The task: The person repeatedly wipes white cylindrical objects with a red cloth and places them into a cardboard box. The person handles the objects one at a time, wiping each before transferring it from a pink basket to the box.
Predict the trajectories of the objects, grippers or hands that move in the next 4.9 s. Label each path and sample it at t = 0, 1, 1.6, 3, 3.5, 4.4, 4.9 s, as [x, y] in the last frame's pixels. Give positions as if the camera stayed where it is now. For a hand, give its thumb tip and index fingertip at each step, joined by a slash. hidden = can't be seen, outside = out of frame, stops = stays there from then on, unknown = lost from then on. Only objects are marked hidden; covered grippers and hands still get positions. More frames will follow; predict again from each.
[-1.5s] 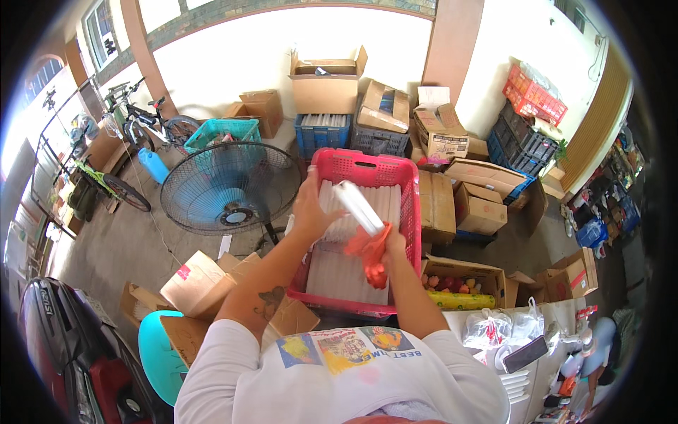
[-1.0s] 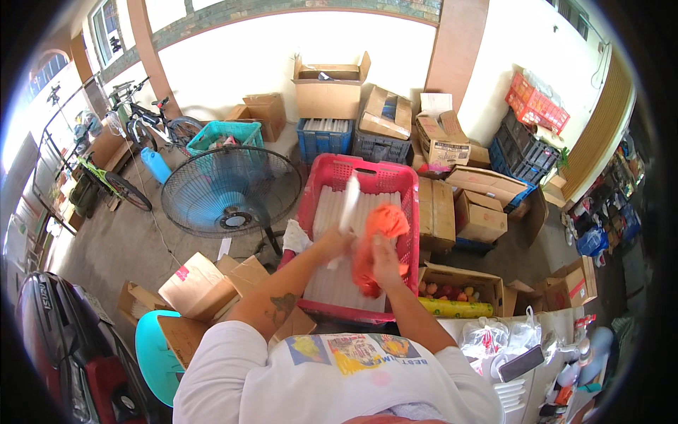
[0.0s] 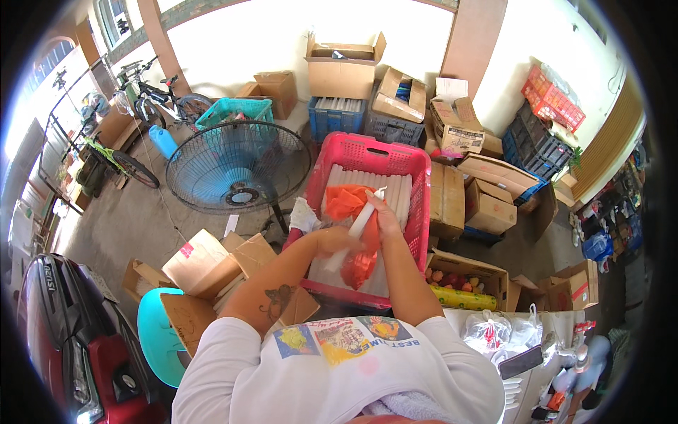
red-orange cloth: [353, 220] [332, 260] [377, 238] [395, 220] [377, 250] [374, 217] [373, 217]
pair of white candles: [356, 228] [316, 213] [242, 326] hidden hidden hidden hidden
pair of white candles: hidden hidden hidden [380, 215] [356, 236] [370, 219] [353, 231]
left hand: [362, 244]/[362, 245] [333, 225]/[332, 208] [246, 317]/[244, 320] [380, 231]/[382, 223] [339, 246]/[349, 233] [362, 246]/[367, 236] [342, 259]/[344, 248]
right hand: [369, 195]/[365, 192] [317, 251]/[322, 225] [398, 211]/[386, 209] [388, 220]/[385, 219] [370, 214]/[371, 218] [347, 226]/[364, 207] [385, 178]/[382, 180]

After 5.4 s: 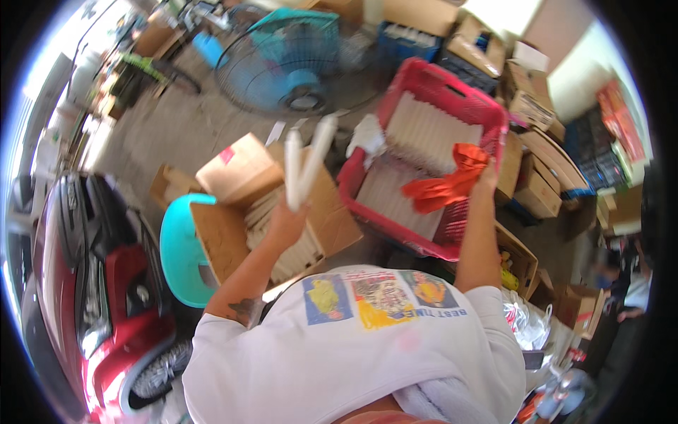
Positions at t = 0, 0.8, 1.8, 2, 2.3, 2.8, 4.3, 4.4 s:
red-orange cloth: [453, 180] [439, 193] [467, 145] [444, 162] [427, 199] [460, 163] [442, 182] [443, 180]
pair of white candles: hidden hidden [439, 166] [426, 170] [442, 144] [452, 142] [409, 172] [406, 170]
left hand: [306, 207]/[301, 201] [370, 164]/[360, 145] [432, 189]/[438, 175] [405, 191]/[412, 176] [436, 152]/[427, 123] [435, 182]/[440, 168] [394, 207]/[395, 197] [392, 206]/[393, 197]
right hand: [491, 157]/[480, 156] [451, 164]/[447, 167] [445, 145]/[456, 139] [451, 139]/[447, 144] [457, 177]/[445, 174] [445, 160]/[456, 151] [477, 150]/[468, 152] [478, 153]/[466, 152]

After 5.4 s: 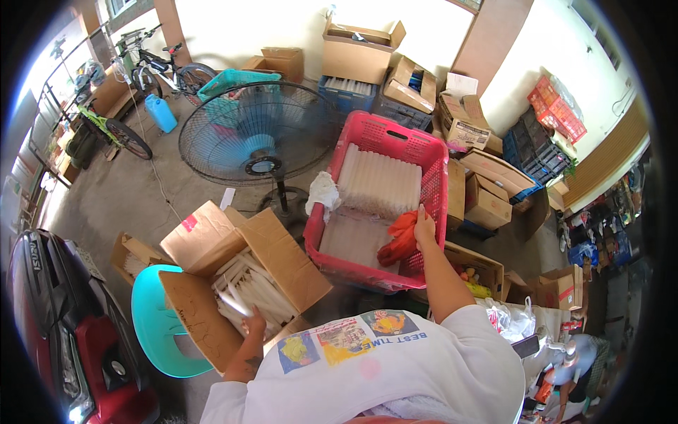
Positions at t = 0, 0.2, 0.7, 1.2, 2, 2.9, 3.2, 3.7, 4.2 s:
red-orange cloth: [400, 237] [404, 234] [398, 238] [400, 261] [400, 228] [406, 197] [404, 181] [384, 217] [367, 237]
pair of white candles: hidden hidden hidden [412, 183] [391, 216] [398, 172] [388, 205] [381, 180] [387, 178]
left hand: [254, 308]/[243, 318] [269, 316]/[249, 323] [405, 200]/[393, 188] [408, 197]/[397, 191] [375, 240]/[379, 224] [389, 214]/[386, 213] [384, 233]/[384, 227] [370, 221]/[366, 201] [371, 194]/[362, 180]
right hand: [422, 206]/[419, 211] [425, 202]/[418, 208] [398, 230]/[396, 231] [393, 244]/[393, 250] [406, 185]/[407, 185] [389, 207]/[399, 189] [397, 177]/[401, 173] [401, 174]/[395, 173] [371, 192]/[365, 188]

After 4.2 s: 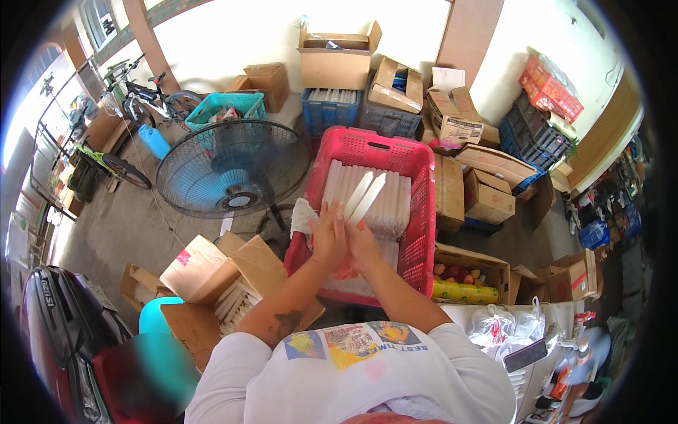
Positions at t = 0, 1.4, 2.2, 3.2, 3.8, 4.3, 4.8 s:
red-orange cloth: [347, 263] [377, 248] [357, 250] [386, 256] [381, 222] [370, 246] [367, 244]
pair of white candles: [362, 199] [240, 341] [293, 254] [247, 318] hidden hidden hidden
left hand: [346, 219]/[338, 204] [268, 328]/[242, 334] [293, 288]/[287, 261] [261, 329]/[253, 325] [311, 224]/[306, 208] [336, 205]/[325, 198] [335, 203]/[326, 197]
right hand: [346, 217]/[342, 212] [389, 224]/[383, 219] [361, 241]/[352, 233] [401, 233]/[397, 225] [407, 203]/[388, 196] [385, 232]/[369, 232] [379, 232]/[362, 233]

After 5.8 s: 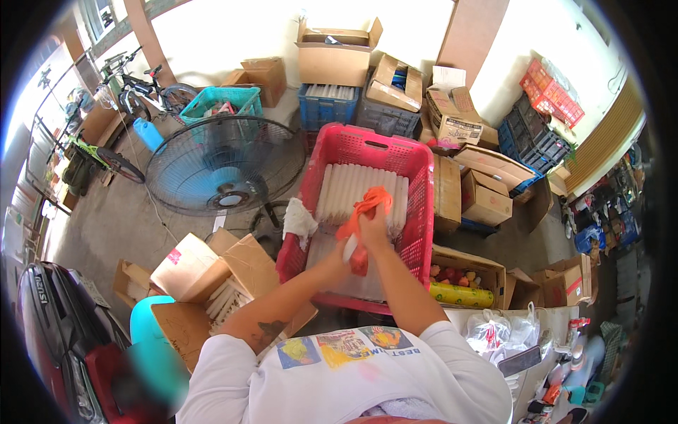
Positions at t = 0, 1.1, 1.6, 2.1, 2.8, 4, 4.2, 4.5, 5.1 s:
red-orange cloth: [366, 214] [382, 224] [359, 217] [390, 230] [398, 224] [396, 224] [381, 223] [374, 213] [375, 247]
pair of white candles: [352, 244] [372, 207] [344, 239] [223, 317] hidden hidden hidden hidden hidden
pair of white candles: hidden hidden hidden hidden hidden [337, 187] [386, 200] [361, 229] [346, 198]
left hand: [351, 265]/[347, 238] [364, 252]/[364, 235] [337, 272]/[334, 260] [244, 322]/[233, 326] [335, 235]/[328, 231] [346, 211]/[335, 213] [371, 232]/[365, 226] [350, 248]/[350, 231] [362, 226]/[360, 217]
right hand: [361, 210]/[365, 201] [367, 227]/[366, 211] [369, 188]/[361, 192] [421, 197]/[406, 201] [427, 202]/[402, 196] [410, 208]/[392, 203] [381, 209]/[382, 202] [387, 198]/[384, 198] [381, 233]/[380, 228]

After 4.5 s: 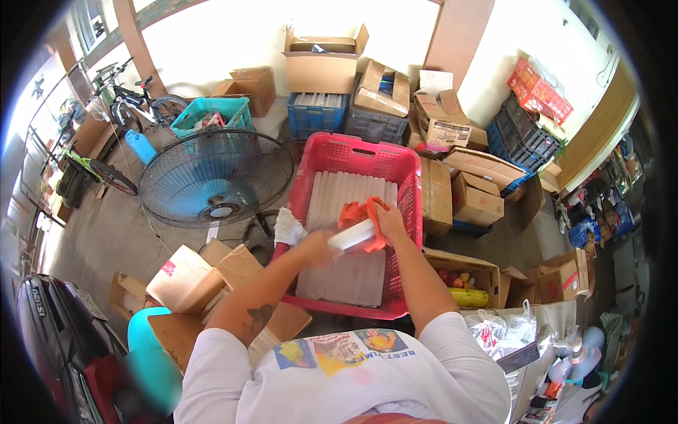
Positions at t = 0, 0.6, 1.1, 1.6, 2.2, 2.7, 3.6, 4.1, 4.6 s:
red-orange cloth: [363, 219] [365, 253] [350, 220] [342, 235] [335, 260] [363, 219] [373, 225] [364, 246] [376, 233]
pair of white candles: [351, 236] [334, 206] [346, 238] [346, 210] [351, 199] [334, 243] [222, 334] hidden hidden
left hand: [340, 255]/[340, 238] [351, 233]/[349, 224] [342, 267]/[347, 258] [342, 255]/[332, 224] [335, 220]/[329, 207] [353, 247]/[354, 227] [230, 329]/[214, 330] [257, 273]/[240, 260] [351, 217]/[326, 208]
right hand: [375, 204]/[373, 204] [370, 240]/[369, 234] [361, 193]/[367, 187] [359, 205]/[349, 203] [333, 231]/[332, 222] [353, 228]/[354, 221] [400, 194]/[384, 196] [390, 212]/[366, 216] [402, 210]/[372, 211]

